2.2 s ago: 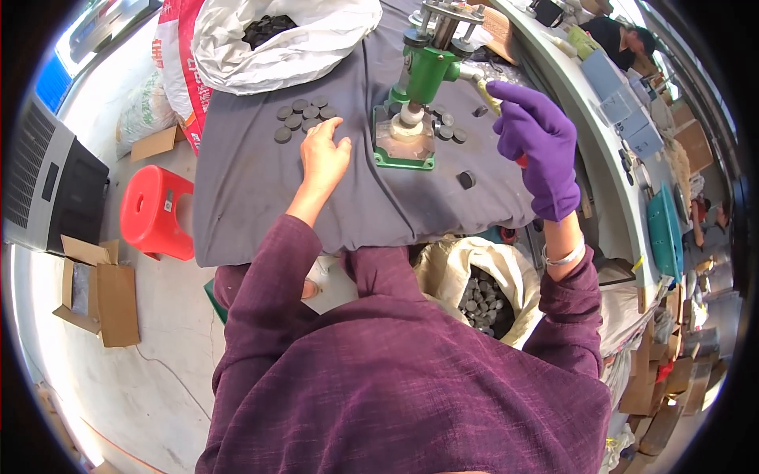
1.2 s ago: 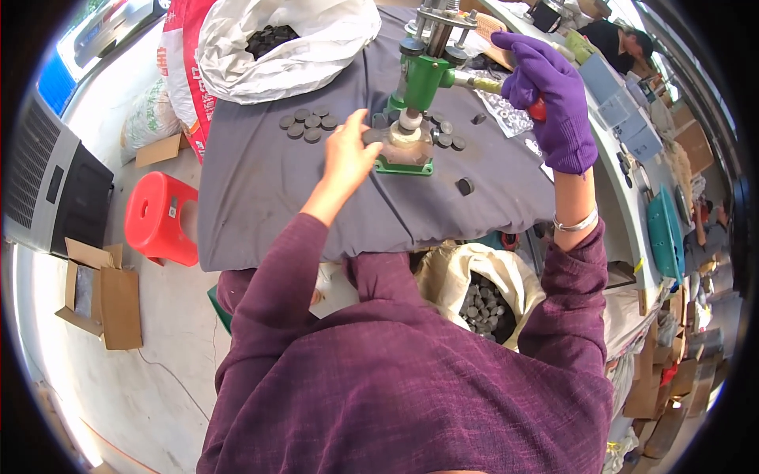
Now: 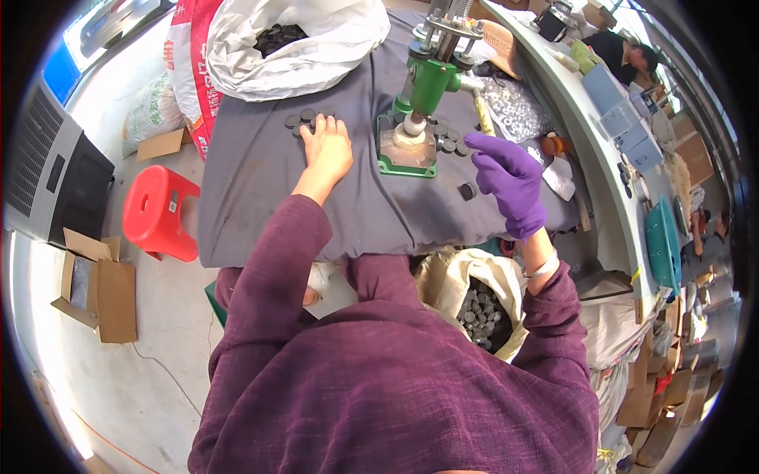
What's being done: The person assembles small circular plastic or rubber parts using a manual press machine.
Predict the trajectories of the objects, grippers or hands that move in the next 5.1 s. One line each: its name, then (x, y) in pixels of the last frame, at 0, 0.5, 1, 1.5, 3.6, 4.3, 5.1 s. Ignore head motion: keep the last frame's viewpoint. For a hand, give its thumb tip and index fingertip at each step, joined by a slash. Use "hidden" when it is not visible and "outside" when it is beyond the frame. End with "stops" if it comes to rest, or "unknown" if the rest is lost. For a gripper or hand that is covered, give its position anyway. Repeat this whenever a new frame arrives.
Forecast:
press lever with red knob: (485, 118) (496, 87) (498, 89) (486, 118) (498, 85) (504, 86) (496, 98)
dark grey round disc: (347, 137) (356, 147) (407, 131) hidden hidden hidden hidden
dark grey round disc: (318, 134) (318, 134) (318, 134) (318, 134) hidden (374, 132) (405, 128)
left hand: (343, 140)/(338, 124) (358, 153)/(356, 143) (409, 141)/(398, 106) (395, 132)/(387, 104) (321, 142)/(312, 133) (370, 140)/(366, 118) (415, 138)/(396, 103)
right hand: (475, 157)/(470, 138) (530, 46)/(505, 35) (534, 52)/(507, 37) (481, 161)/(475, 141) (528, 37)/(500, 29) (534, 38)/(507, 27) (522, 79)/(503, 69)

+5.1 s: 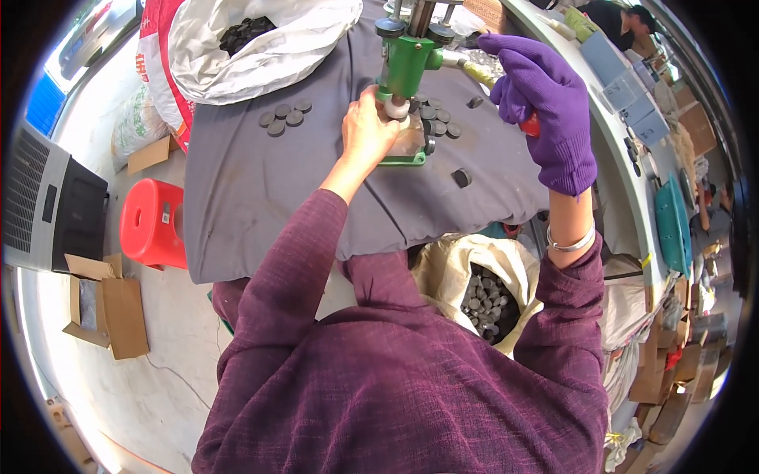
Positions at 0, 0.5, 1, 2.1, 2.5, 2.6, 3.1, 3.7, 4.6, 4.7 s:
press lever with red knob: (484, 76) (487, 72) (475, 100) (485, 56) (483, 75) (469, 85) (473, 77) (487, 51) (475, 98) (472, 97)
dark grey round disc: (294, 118) (294, 118) (294, 118) (384, 118) (387, 116) (382, 115) hidden hidden hidden hidden
dark grey round disc: (302, 105) (302, 105) (302, 105) (302, 105) (302, 105) (302, 105) (333, 110) (372, 117) hidden hidden
left hand: (400, 123)/(376, 87) (406, 123)/(372, 82) (393, 120)/(370, 83) (386, 128)/(375, 94) (397, 122)/(372, 90) (398, 122)/(371, 89) (308, 120)/(307, 111) (376, 125)/(364, 88) (370, 85)/(369, 85) (372, 82)/(372, 86)
right hand: (514, 52)/(490, 40) (518, 43)/(489, 27) (471, 153)/(464, 130) outside (510, 51)/(486, 36) (482, 121)/(470, 102) (472, 93)/(456, 82) outside (449, 152)/(452, 141) (448, 153)/(451, 141)

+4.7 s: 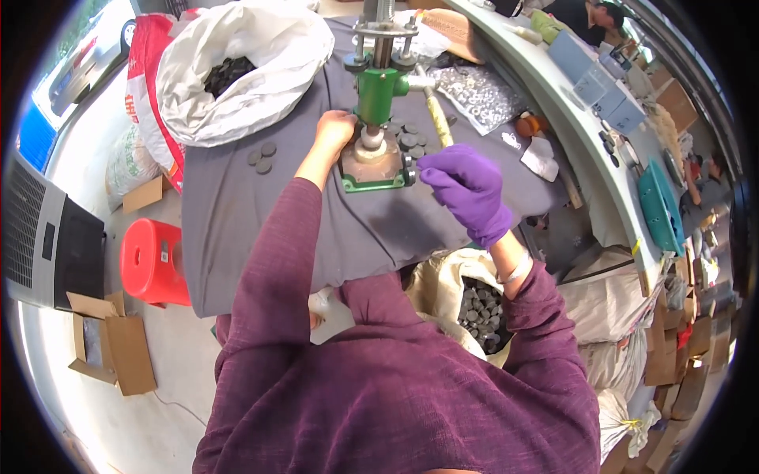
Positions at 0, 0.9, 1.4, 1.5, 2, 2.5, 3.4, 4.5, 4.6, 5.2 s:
press lever with red knob: (440, 121) (442, 120) (439, 120) (444, 122) (434, 99) (443, 82) (431, 121) (441, 83) (440, 83) (433, 102)
dark grey round disc: (254, 158) hidden hidden hidden hidden (351, 150) hidden hidden hidden hidden
dark grey round disc: (263, 166) (263, 166) (263, 166) (263, 166) (263, 166) (263, 166) (263, 166) (338, 158) (347, 154) (356, 145)
left hand: (351, 114)/(352, 117) (294, 151)/(287, 135) (289, 160)/(287, 157) (295, 159)/(288, 153) (278, 185)/(278, 179) (354, 156)/(351, 134) (378, 149)/(346, 117) (345, 159)/(331, 128) (356, 157)/(340, 123) (377, 148)/(344, 117)
right hand: (424, 176)/(425, 164) (430, 170)/(429, 160) (427, 165)/(423, 157) (428, 165)/(424, 157) (448, 106)/(437, 104) (464, 16)/(438, 13) (436, 159)/(430, 150) (470, 27)/(442, 28) (469, 28)/(441, 30) (451, 110)/(438, 107)

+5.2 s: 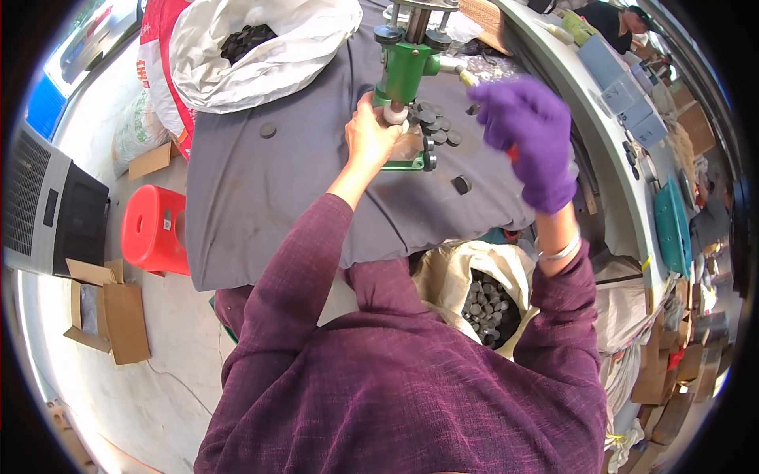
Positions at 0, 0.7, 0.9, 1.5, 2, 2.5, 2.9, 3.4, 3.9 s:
press lever with red knob: (476, 88) (487, 67) (490, 64) (487, 70) (474, 106) (491, 54) (480, 22) stops
dark grey round disc: (268, 130) (318, 124) (335, 123) (390, 121) hidden hidden hidden hidden hidden
left hand: (399, 130)/(368, 94) (283, 137)/(279, 119) (343, 132)/(328, 98) (406, 127)/(373, 90) (398, 134)/(370, 94) (440, 211)/(443, 177) (433, 211)/(438, 180) (438, 201)/(446, 176) (435, 186)/(437, 177)
right hand: (490, 99)/(476, 93) (513, 16)/(489, 12) (522, 7)/(495, 2) (519, 30)/(492, 24) (458, 155)/(455, 150) outside (465, 65)/(470, 57) (411, 115)/(411, 109) (386, 90)/(387, 88)

